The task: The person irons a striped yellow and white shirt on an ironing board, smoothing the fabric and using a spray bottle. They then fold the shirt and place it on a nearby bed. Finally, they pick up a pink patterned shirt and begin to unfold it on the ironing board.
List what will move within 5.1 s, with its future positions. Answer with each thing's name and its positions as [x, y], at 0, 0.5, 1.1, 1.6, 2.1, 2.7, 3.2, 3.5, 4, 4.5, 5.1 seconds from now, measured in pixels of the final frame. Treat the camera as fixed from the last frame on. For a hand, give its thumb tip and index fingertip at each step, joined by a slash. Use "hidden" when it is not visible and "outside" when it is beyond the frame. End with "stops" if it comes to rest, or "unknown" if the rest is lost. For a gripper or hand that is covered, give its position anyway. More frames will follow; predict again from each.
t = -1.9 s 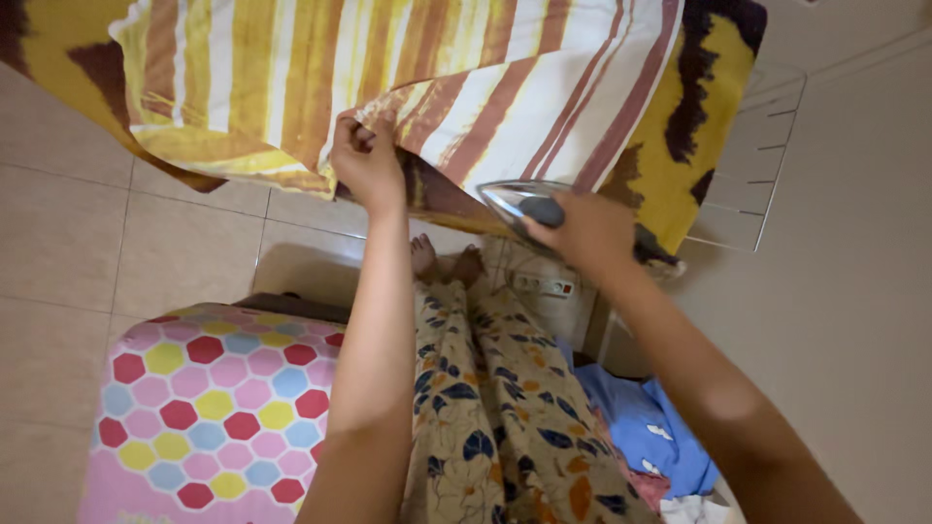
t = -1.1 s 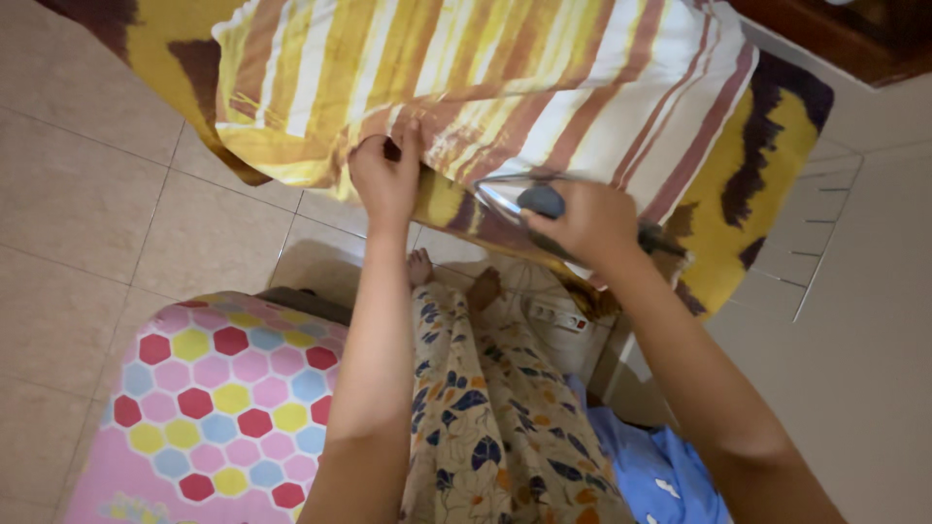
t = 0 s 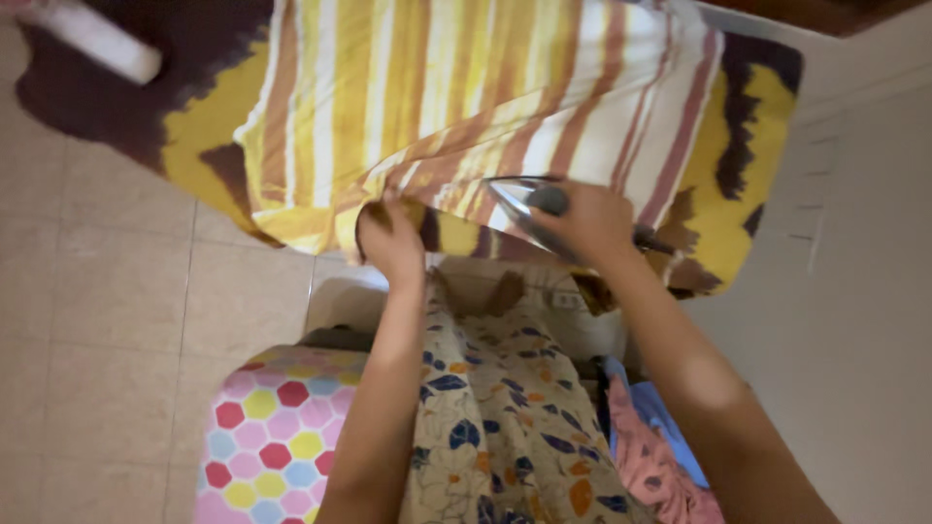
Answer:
clothes iron: [553, 211] [693, 227] [729, 146] [770, 169] [768, 171] [791, 174] [788, 196] stops
yellow and white striped shirt: [469, 109] [476, 105] [476, 105] [476, 105] [476, 105] [476, 105] [469, 114] [473, 116] [476, 145] [467, 146] [478, 151]
left hand: [393, 189]/[393, 209] [625, 233]/[625, 224] [689, 199]/[688, 194] [748, 210]/[753, 195] [772, 181]/[777, 174] [690, 183]/[698, 164] [569, 235]/[525, 241] [595, 262]/[570, 250] [635, 286]/[613, 269] [560, 267]/[549, 281] [407, 249]/[421, 229]
right hand: [527, 219]/[542, 201] [699, 200]/[732, 198] [767, 108]/[792, 101] [811, 132]/[824, 135] [788, 152]/[802, 152] [780, 156]/[838, 139] [612, 259]/[634, 255] [624, 260]/[599, 257] [663, 271]/[654, 259] [658, 280]/[655, 273] [529, 261]/[517, 251]

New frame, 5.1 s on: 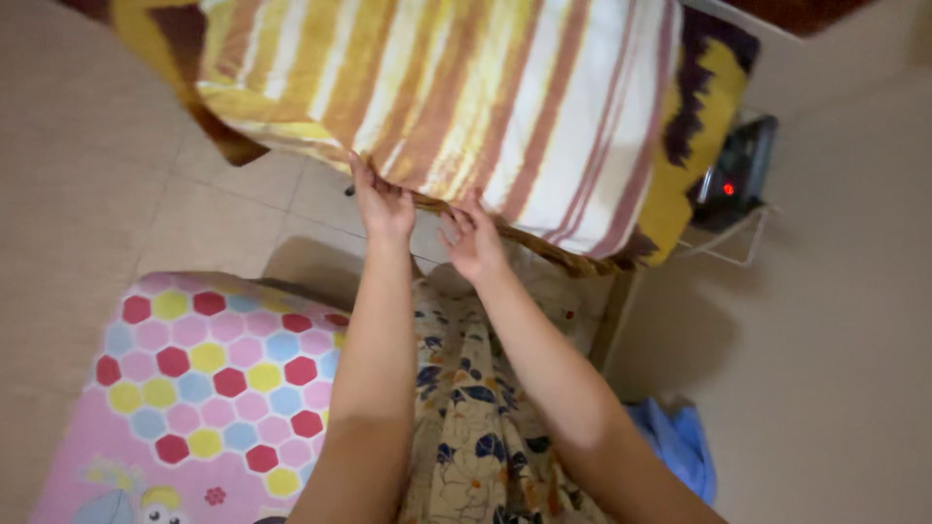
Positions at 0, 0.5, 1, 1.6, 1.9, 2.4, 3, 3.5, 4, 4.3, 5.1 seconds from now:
clothes iron: [732, 173] [732, 173] [732, 173] [732, 173] [732, 173] [732, 173] [713, 167] [810, 113] [468, 33] [501, 54] [686, 235]
yellow and white striped shirt: [444, 87] [457, 102] [437, 36] [410, 52] [405, 25] [432, 20] stops
left hand: [350, 157]/[373, 149] [330, 182]/[346, 195] [216, 42]/[182, 51] [179, 50]/[177, 60] [171, 50]/[158, 57] outside [735, 142]/[745, 137] [539, 88]/[537, 80] outside outside [638, 257]/[641, 254]
right hand: [473, 197]/[468, 196] [436, 212]/[431, 219] [315, 38]/[307, 33] outside outside [479, 19]/outside [707, 165]/[747, 159] [808, 79]/[834, 95] [451, 16]/[479, 22] [492, 36]/[527, 49] [678, 223]/[681, 258]

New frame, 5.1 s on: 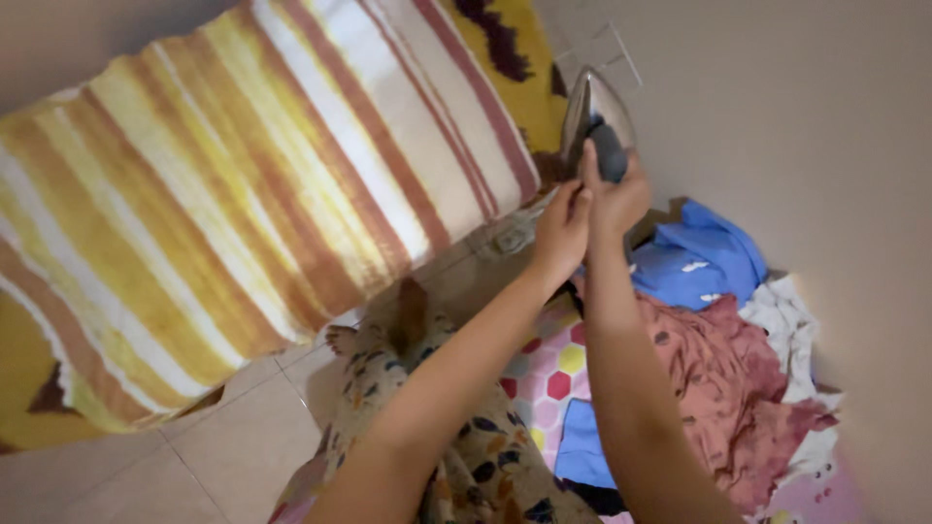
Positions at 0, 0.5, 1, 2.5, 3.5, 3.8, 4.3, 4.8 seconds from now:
clothes iron: [600, 143] [434, 239] outside outside outside outside outside outside
yellow and white striped shirt: [240, 196] [240, 196] [240, 196] [254, 175] [170, 185] [188, 183] [244, 196] [229, 203]
left hand: [585, 194]/[583, 185] [472, 260]/[464, 256] outside outside [9, 324]/outside [98, 357]/[44, 374] [126, 365]/[118, 380] [83, 359]/[90, 368]
right hand: [587, 142]/[612, 161] [446, 221]/[475, 232] outside/[27, 241] outside/[10, 159] outside/[26, 174] [140, 273]/[129, 238] [150, 275]/[138, 241] [135, 230]/[138, 193]

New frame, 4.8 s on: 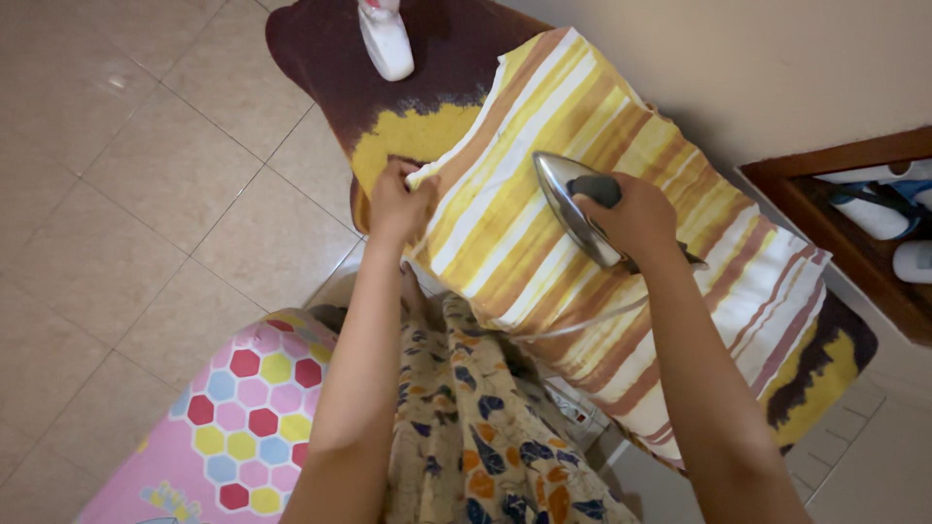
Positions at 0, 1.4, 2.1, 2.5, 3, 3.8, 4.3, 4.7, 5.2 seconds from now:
clothes iron: [588, 208] [592, 202] [565, 209] [562, 204] [559, 195] [551, 166] [537, 182] [516, 226] [510, 227]
yellow and white striped shirt: [612, 255] [633, 251] [627, 242] [628, 232] [629, 225] [623, 225] [609, 238] [603, 246] [602, 252]
left hand: [438, 179]/[420, 175] [508, 195]/[496, 157] [486, 171]/[465, 144] [500, 111]/[478, 89] [503, 53]/[501, 52] [433, 191]/[414, 184] [415, 192]/[392, 185] [406, 202]/[393, 199] [408, 197]/[407, 191]
right hand: [575, 202]/[596, 187] [577, 185]/[601, 179] [553, 200]/[576, 195] [550, 195]/[571, 188] [547, 190]/[568, 185] [537, 145]/[562, 141] [525, 170]/[549, 160] [499, 224]/[523, 208] [495, 236]/[518, 223]

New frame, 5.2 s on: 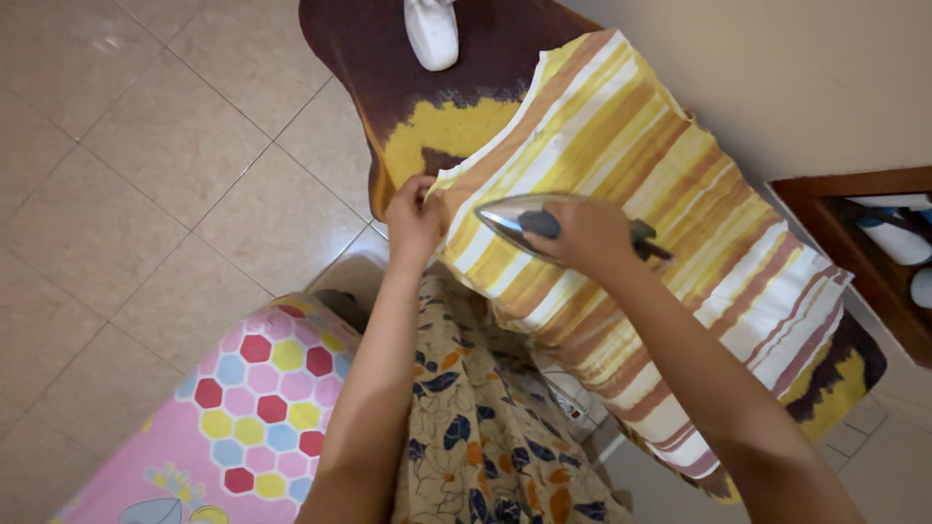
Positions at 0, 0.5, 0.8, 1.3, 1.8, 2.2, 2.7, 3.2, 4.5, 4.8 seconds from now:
clothes iron: [545, 229] [541, 230] [537, 227] [543, 228] [533, 195] [521, 209] [502, 213] [498, 241] [533, 222] [564, 202]
left hand: [440, 191]/[438, 185] [435, 188]/[431, 186] [428, 193]/[422, 199] [433, 201]/[428, 204] [423, 195]/[422, 196] [415, 192]/[419, 194] [416, 229]/[405, 228] [397, 220]/[392, 224] [402, 218]/[388, 219] [489, 222]/[484, 214]
right hand: [529, 237]/[552, 225] [523, 238]/[547, 224] [519, 234]/[542, 217] [527, 237]/[549, 221] [511, 195]/[538, 178] [497, 218]/[522, 202] [481, 224]/[497, 202] [480, 259]/[497, 243] [513, 226]/[533, 204] [548, 203]/[573, 185]

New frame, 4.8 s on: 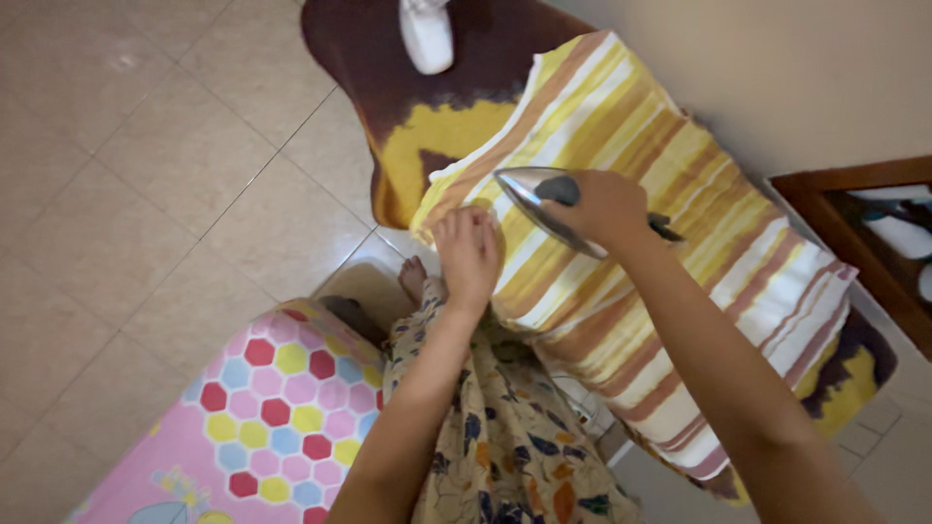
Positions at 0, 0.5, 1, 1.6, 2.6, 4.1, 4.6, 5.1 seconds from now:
clothes iron: [561, 202] [571, 138] [687, 188] [898, 440] [707, 350] [782, 387] [822, 359] [798, 315]
yellow and white striped shirt: [635, 256] [635, 256] [635, 256] [635, 256] [635, 256] [615, 231] [660, 248] [660, 248]
left hand: [486, 222]/[481, 215] [515, 198]/[518, 180] [617, 225]/[623, 209] [831, 484]/[830, 468] [660, 263]/[666, 242] [833, 287]/[837, 262] [870, 275]/[898, 273] [722, 179]/[738, 154]
right hand: [544, 203]/[570, 185] [566, 121]/[588, 114] [697, 160]/[715, 166] [896, 445]/[900, 448] [677, 348]/[696, 342] [773, 370]/[783, 373] [833, 342]/[848, 355] [805, 300]/[810, 312]

